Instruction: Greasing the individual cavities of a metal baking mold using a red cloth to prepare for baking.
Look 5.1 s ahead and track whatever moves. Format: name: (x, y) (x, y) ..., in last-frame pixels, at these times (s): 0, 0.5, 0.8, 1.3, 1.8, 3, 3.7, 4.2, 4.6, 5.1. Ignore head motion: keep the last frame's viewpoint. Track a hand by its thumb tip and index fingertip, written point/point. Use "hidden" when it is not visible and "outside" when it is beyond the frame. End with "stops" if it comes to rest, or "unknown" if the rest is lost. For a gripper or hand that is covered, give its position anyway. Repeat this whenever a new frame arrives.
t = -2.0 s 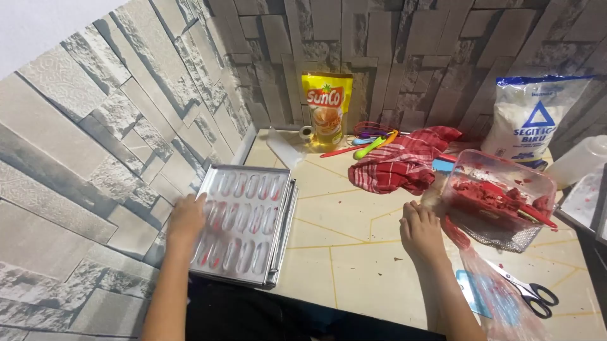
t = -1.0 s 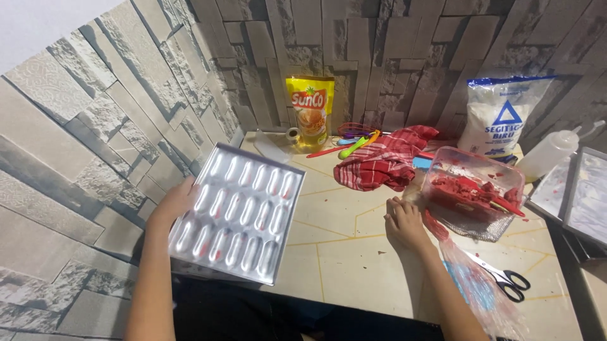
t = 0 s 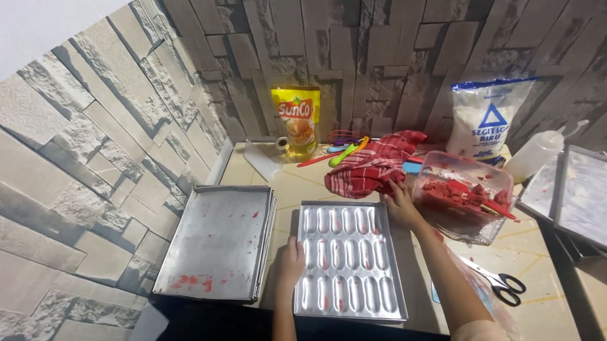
red checkered cloth: (375, 167) (391, 155) (408, 107) (375, 158) (366, 176) (353, 175) (354, 177) (352, 182) (355, 178) (355, 184)
left hand: (299, 242)/(300, 245) (301, 242)/(299, 243) (299, 229)/(299, 229) (303, 217)/(300, 218) (302, 221)/(300, 225) (302, 222)/(302, 214) (303, 226)/(302, 212) (305, 226)/(303, 221) (304, 227)/(302, 217) (307, 226)/(302, 228)
right hand: (384, 194)/(389, 179) (410, 122)/(410, 108) (431, 59)/(431, 42) (366, 145)/(361, 124) (360, 230)/(362, 197) (308, 228)/(308, 216) (320, 224)/(311, 212) (337, 232)/(323, 226) (321, 224)/(310, 212) (346, 242)/(326, 233)

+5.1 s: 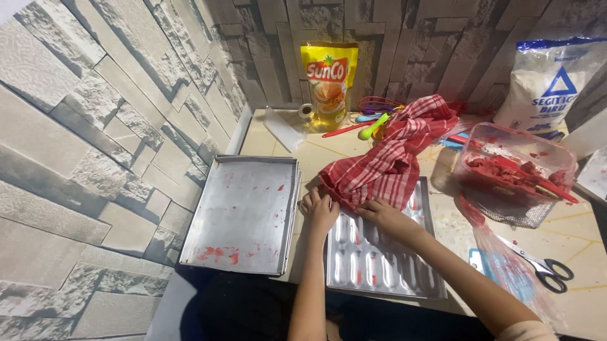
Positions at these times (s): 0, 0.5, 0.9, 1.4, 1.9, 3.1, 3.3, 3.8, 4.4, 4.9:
red checkered cloth: (391, 159) (388, 153) (391, 159) (393, 155) (396, 163) (400, 159) (408, 154) (468, 130) (433, 139) (405, 162)
left hand: (335, 204)/(329, 205) (332, 204)/(330, 193) (334, 203)/(332, 196) (333, 205)/(332, 193) (335, 205)/(332, 203) (336, 203)/(333, 200) (333, 204)/(332, 194) (331, 203)/(321, 183) (324, 204)/(321, 189) (327, 207)/(322, 188)
right hand: (379, 222)/(357, 212) (362, 214)/(347, 193) (377, 221)/(363, 213) (364, 202)/(360, 194) (394, 231)/(379, 222) (391, 218)/(377, 213) (421, 192)/(408, 185) (505, 141)/(492, 123) (407, 178)/(401, 156) (335, 202)/(330, 190)

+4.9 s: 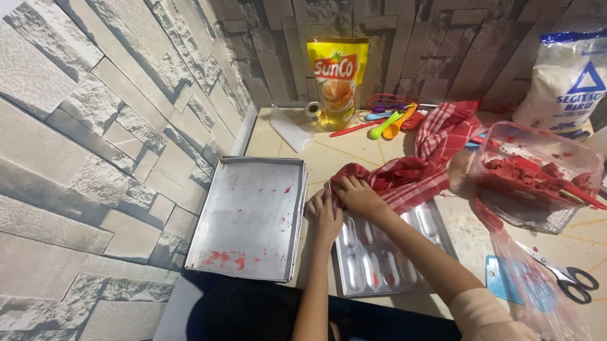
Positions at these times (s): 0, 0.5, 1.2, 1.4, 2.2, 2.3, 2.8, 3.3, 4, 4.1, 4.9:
metal baking mold with oval cavities: (394, 229) (392, 228) (398, 230) (397, 229) (398, 229) (398, 228) (400, 235) (408, 239) stops
red checkered cloth: (417, 163) (442, 152) (442, 166) (442, 165) (448, 159) (448, 164) (470, 156) (448, 163) stops
left hand: (335, 210)/(330, 191) (335, 210)/(328, 188) (340, 211)/(340, 186) (340, 212)/(340, 187) (340, 213)/(337, 187) (342, 217)/(338, 191) (352, 187)/(351, 186) (353, 197)/(350, 204) (354, 198)/(348, 203) (354, 198)/(349, 199) (357, 203)/(356, 192)
right hand: (343, 204)/(338, 191) (400, 187)/(392, 173) (407, 225)/(398, 212) (394, 207)/(385, 200) (422, 221)/(406, 215) (440, 212)/(428, 204) (504, 182)/(503, 164) (381, 214)/(362, 200) (386, 202)/(385, 199) (389, 206)/(388, 201) (388, 204)/(385, 196)

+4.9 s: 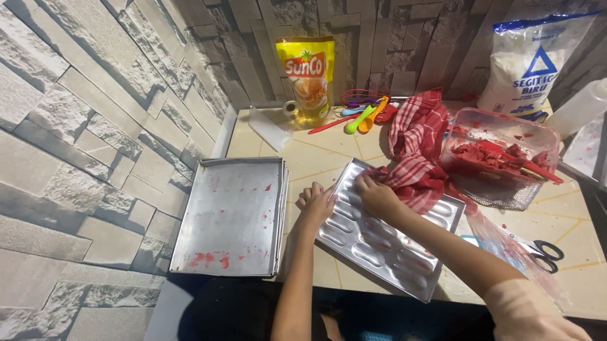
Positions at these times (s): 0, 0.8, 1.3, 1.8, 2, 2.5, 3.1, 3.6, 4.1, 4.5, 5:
red checkered cloth: (415, 153) (418, 151) (420, 157) (413, 149) (415, 149) (418, 151) (420, 150) (429, 153) (419, 147) (414, 152) (417, 147)
right hand: (365, 196)/(362, 188) (374, 192)/(371, 185) (377, 200)/(373, 189) (357, 179)/(355, 170) (371, 186)/(370, 182) (394, 197)/(387, 189) (405, 205)/(400, 202) (460, 175)/(462, 177) (430, 168)/(433, 145) (356, 202)/(358, 195) (384, 210)/(381, 206)

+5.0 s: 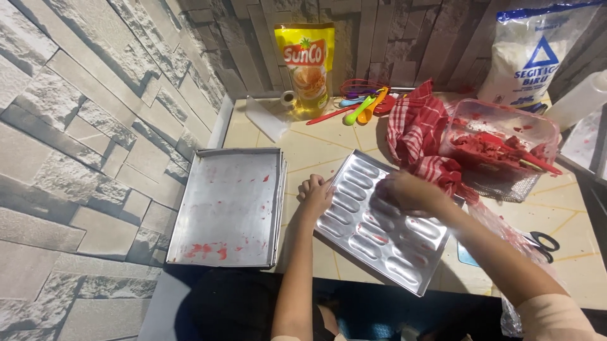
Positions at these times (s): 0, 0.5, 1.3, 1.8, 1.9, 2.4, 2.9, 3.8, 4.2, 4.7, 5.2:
red checkered cloth: (420, 138) (414, 140) (423, 146) (422, 147) (420, 147) (420, 150) (422, 153) (422, 156) (420, 155) stops
right hand: (386, 201)/(383, 197) (361, 175)/(357, 171) (412, 202)/(409, 202) (415, 212)/(414, 203) (392, 183)/(392, 197) (422, 204)/(414, 201) (416, 220)/(413, 214) (435, 199)/(433, 186) (451, 210)/(445, 199) (425, 208)/(430, 195) (387, 204)/(377, 197)

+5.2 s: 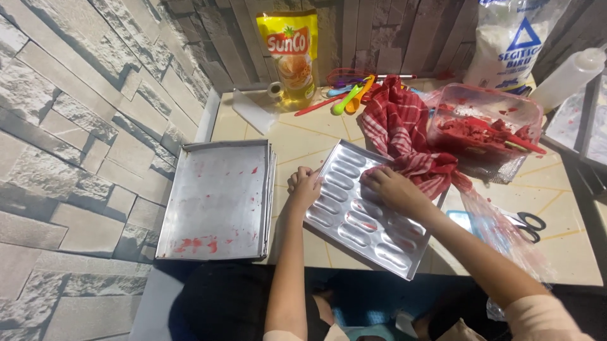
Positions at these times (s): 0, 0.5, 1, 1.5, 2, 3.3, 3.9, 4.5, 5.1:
right hand: (376, 190)/(366, 183) (402, 205)/(394, 197) (372, 195)/(363, 186) (390, 224)/(388, 203) (364, 200)/(359, 191) (369, 224)/(369, 216) (372, 215)/(368, 211) (384, 226)/(384, 224) (427, 190)/(419, 181)

